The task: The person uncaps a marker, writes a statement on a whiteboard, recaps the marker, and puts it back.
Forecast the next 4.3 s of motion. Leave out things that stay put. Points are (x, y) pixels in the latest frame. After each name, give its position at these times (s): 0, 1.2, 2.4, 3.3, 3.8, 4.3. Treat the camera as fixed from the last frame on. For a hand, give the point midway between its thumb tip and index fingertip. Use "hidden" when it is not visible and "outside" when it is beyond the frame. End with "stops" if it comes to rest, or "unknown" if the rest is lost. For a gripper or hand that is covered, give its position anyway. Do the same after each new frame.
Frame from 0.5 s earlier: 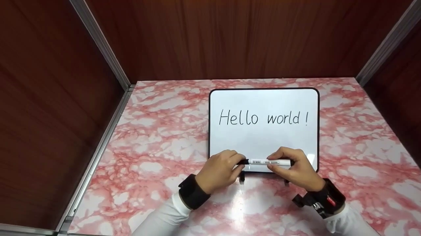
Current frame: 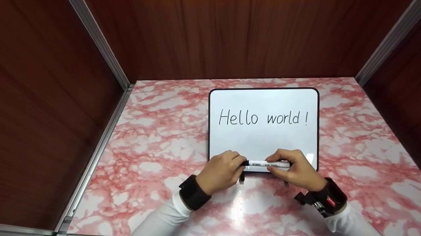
white marker with black cap: (262, 164) (262, 166) (261, 168) (290, 144) (337, 122) (341, 137)
left hand: (247, 162) (249, 162) (249, 165) (224, 139) (202, 131) (195, 131)
right hand: (271, 164) (264, 165) (263, 168) (293, 144) (338, 122) (343, 139)

